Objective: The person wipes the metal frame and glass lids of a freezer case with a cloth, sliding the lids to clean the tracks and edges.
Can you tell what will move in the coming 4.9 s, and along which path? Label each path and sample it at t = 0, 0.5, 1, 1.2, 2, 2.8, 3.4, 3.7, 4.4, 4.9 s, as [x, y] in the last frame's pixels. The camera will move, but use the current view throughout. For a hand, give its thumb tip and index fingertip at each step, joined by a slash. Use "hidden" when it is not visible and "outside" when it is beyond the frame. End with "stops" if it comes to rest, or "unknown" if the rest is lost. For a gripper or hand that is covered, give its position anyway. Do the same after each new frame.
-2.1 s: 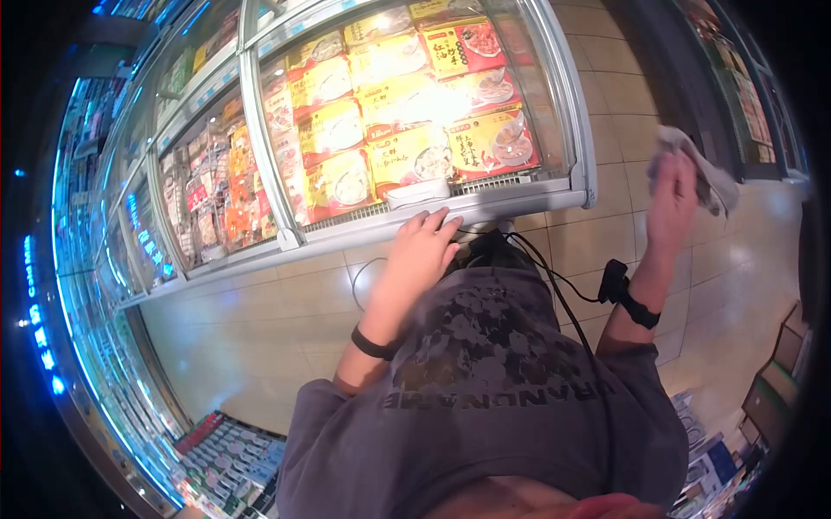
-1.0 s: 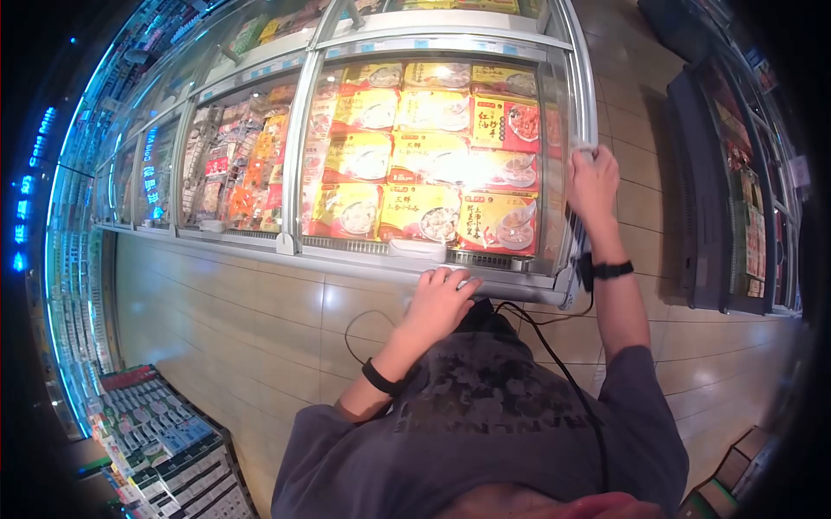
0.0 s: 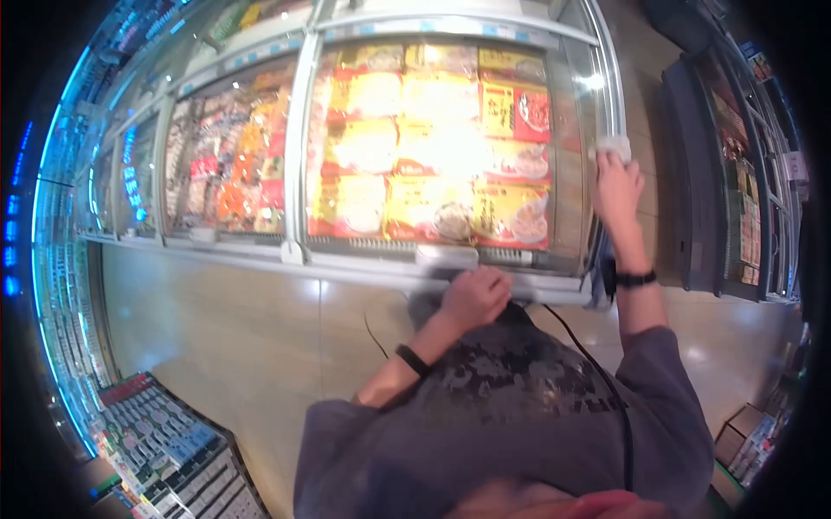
white-grey cleaning cloth: [612, 148] [600, 165] [459, 176] [446, 122] [356, 94] [338, 185] [226, 218] [170, 246] [156, 236] [156, 234]
left hand: [505, 295]/[509, 280] [502, 297]/[508, 281] [438, 317]/[447, 308] [378, 311]/[381, 298] [289, 313]/[285, 299] [291, 354]/[292, 342] [216, 383]/[214, 372] [195, 362]/[193, 352] [148, 283]/[149, 276] [123, 231]/[120, 224]
right hand: [597, 155]/[600, 143] [534, 183]/[539, 179] [463, 191]/[465, 172] [436, 142]/[437, 126] [351, 98]/[352, 86] [339, 200]/[338, 187] [219, 207]/[210, 193] [169, 240]/[161, 231] [156, 242]/[157, 239] [156, 240]/[156, 238]

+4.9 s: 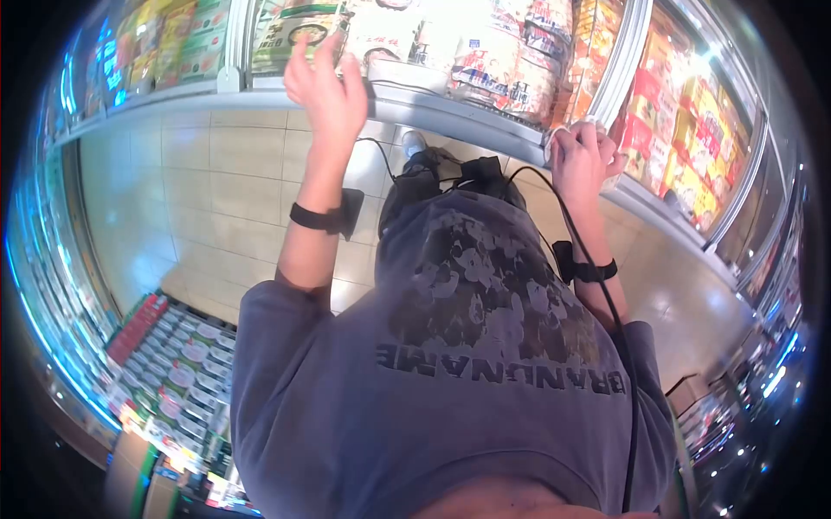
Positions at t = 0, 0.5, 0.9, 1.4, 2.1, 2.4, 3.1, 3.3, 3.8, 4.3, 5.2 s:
white-grey cleaning cloth: [566, 134] [571, 129] [563, 131] [553, 129] [532, 95] [537, 143] [544, 101] [552, 110] [543, 101] [539, 103] [547, 111]
left hand: [362, 62]/[350, 38] [361, 54]/[350, 22] [361, 52]/[356, 26] [364, 53]/[358, 30] [363, 55]/[361, 34] [361, 56]/[359, 35] [356, 56]/[355, 35] [358, 56]/[359, 37] [362, 55]/[363, 37] [364, 54]/[365, 41] [365, 53]/[368, 48]
right hand: [552, 142]/[553, 139] [543, 139]/[539, 135] [544, 137]/[540, 136] [537, 133]/[536, 132] [484, 111]/[487, 113] [543, 133]/[543, 136] [502, 121]/[509, 117] [522, 127]/[523, 124] [501, 116]/[501, 120] [491, 116]/[494, 113] [494, 115]/[500, 115]

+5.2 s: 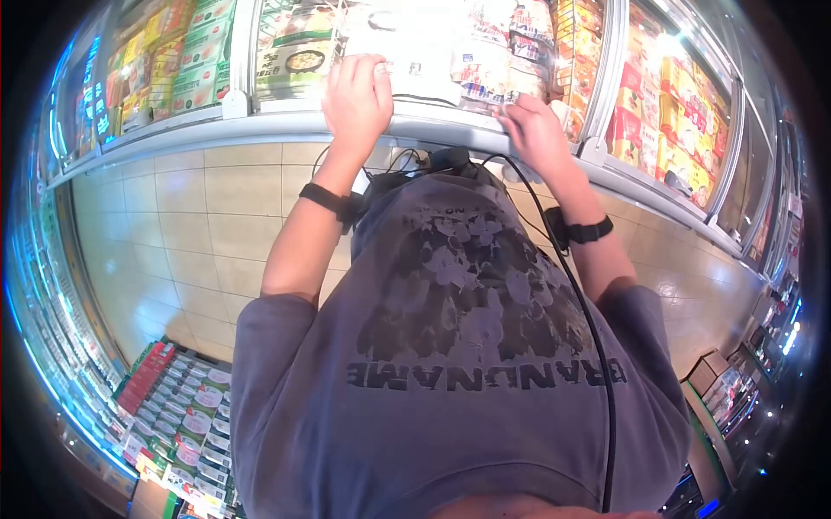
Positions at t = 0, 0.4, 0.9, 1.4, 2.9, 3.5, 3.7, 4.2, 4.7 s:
white-grey cleaning cloth: [556, 112] [559, 111] [558, 123] [555, 126] [553, 134] [544, 162] [574, 148] [572, 153] [619, 65]
right hand: [507, 121]/[513, 121] [530, 127]/[533, 122] [496, 119]/[500, 118] [485, 116]/[492, 118] [469, 116]/[474, 115] [558, 135]/[562, 136] [508, 123]/[515, 124] [615, 104]/[617, 112] [620, 103]/[621, 96]

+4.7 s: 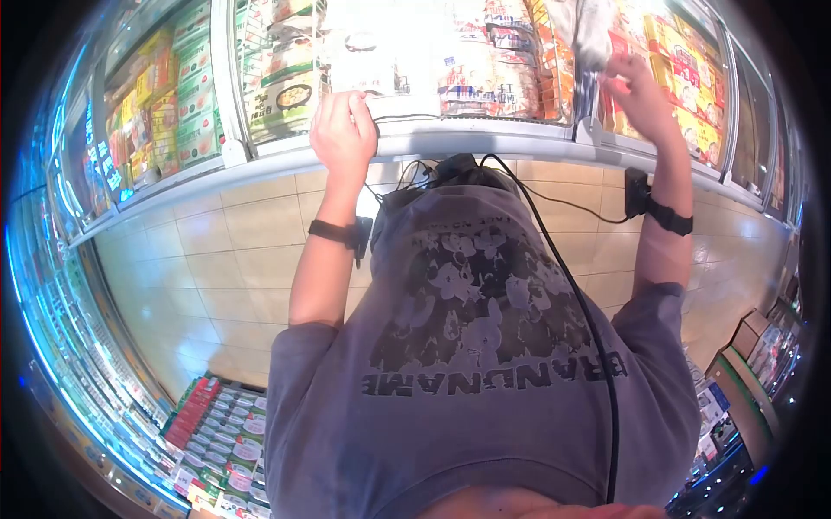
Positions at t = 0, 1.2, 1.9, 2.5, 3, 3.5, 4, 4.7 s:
white-grey cleaning cloth: [591, 36] [610, 36] [585, 36] [573, 52] [566, 75] stops
left hand: [354, 96]/[361, 98] [595, 98]/[605, 77] [523, 72]/[536, 58] [561, 101]/[565, 99] [563, 127]/[569, 127] [563, 126]/[566, 127] [546, 125]/[548, 126] [555, 125]/[557, 127]
right hand: [602, 77]/[601, 69] [615, 93]/[609, 91] [614, 107]/[614, 94] [618, 124]/[617, 119] [617, 127]/[616, 127] [618, 131]/[617, 132] stops

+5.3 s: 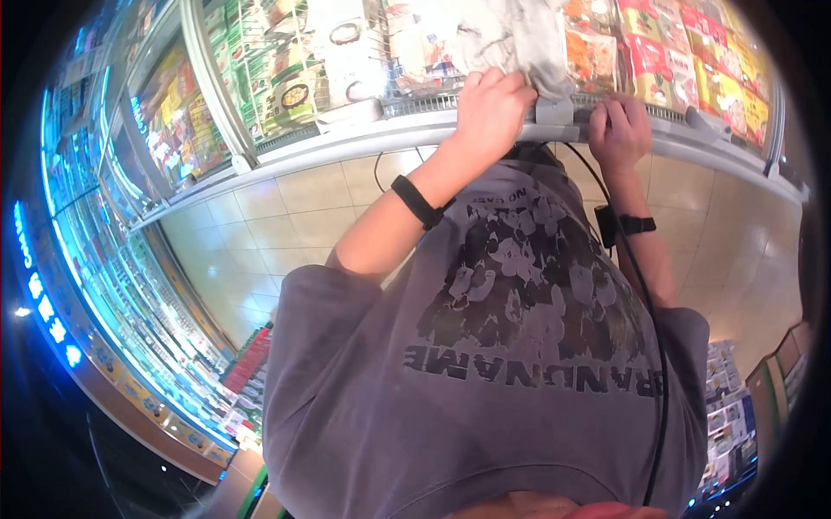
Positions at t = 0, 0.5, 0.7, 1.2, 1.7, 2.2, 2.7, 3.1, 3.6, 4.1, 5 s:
white-grey cleaning cloth: [514, 39] [513, 21] [514, 28] [515, 28] [482, 37] [478, 41] [467, 55] [484, 44] [483, 40] [482, 50] [474, 56]
left hand: [529, 101]/[530, 99] [528, 101]/[531, 101] [524, 105]/[526, 104] [523, 106]/[529, 104] [442, 109]/[453, 105] [460, 113]/[465, 110] [411, 119]/[419, 115] [481, 125]/[474, 112] [490, 111]/[484, 104] [497, 107]/[495, 105] [474, 108]/[468, 105]
right hand: [598, 104]/[601, 105] [598, 105]/[601, 109] [598, 105]/[600, 107] [600, 108]/[603, 111] [594, 117]/[599, 121] [591, 117]/[596, 123] [593, 120]/[597, 124] [589, 118]/[594, 123] [589, 117]/[593, 121] [591, 115]/[593, 118] [622, 90]/[608, 93]

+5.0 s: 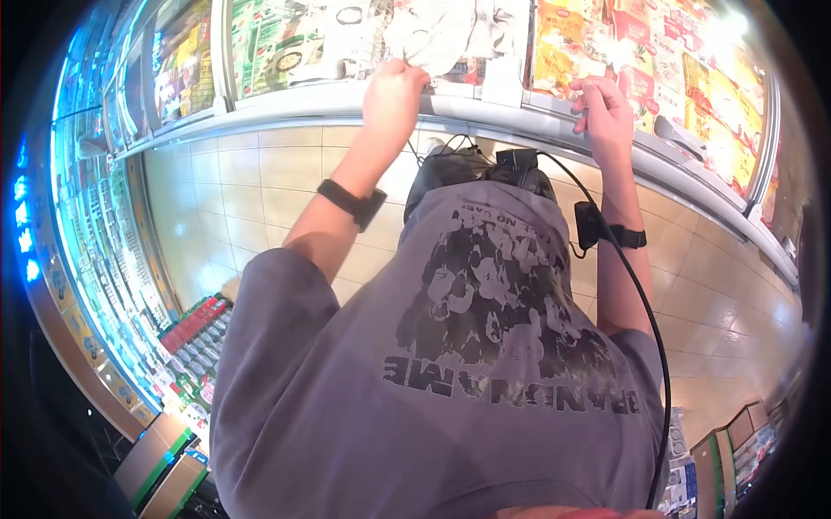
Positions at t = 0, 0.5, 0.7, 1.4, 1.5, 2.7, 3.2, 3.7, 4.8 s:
white-grey cleaning cloth: [439, 34] [441, 31] [455, 32] [459, 32] [455, 32] [454, 36] [444, 27] [451, 24] [428, 30]
left hand: [428, 81]/[424, 78] [433, 88]/[436, 86] [471, 93]/[475, 88] [467, 84]/[471, 80] [467, 85]/[472, 82] [451, 81]/[451, 77] [421, 81]/[422, 76] [423, 81]/[423, 76] [403, 84]/[407, 80]
right hand: [581, 81]/[568, 85] [584, 79]/[570, 81] [581, 79]/[569, 81] [549, 57]/[544, 58] [522, 44]/[522, 37] [562, 42]/[559, 19] [578, 34]/[553, 11] [566, 43]/[547, 20] [582, 43]/[553, 17]

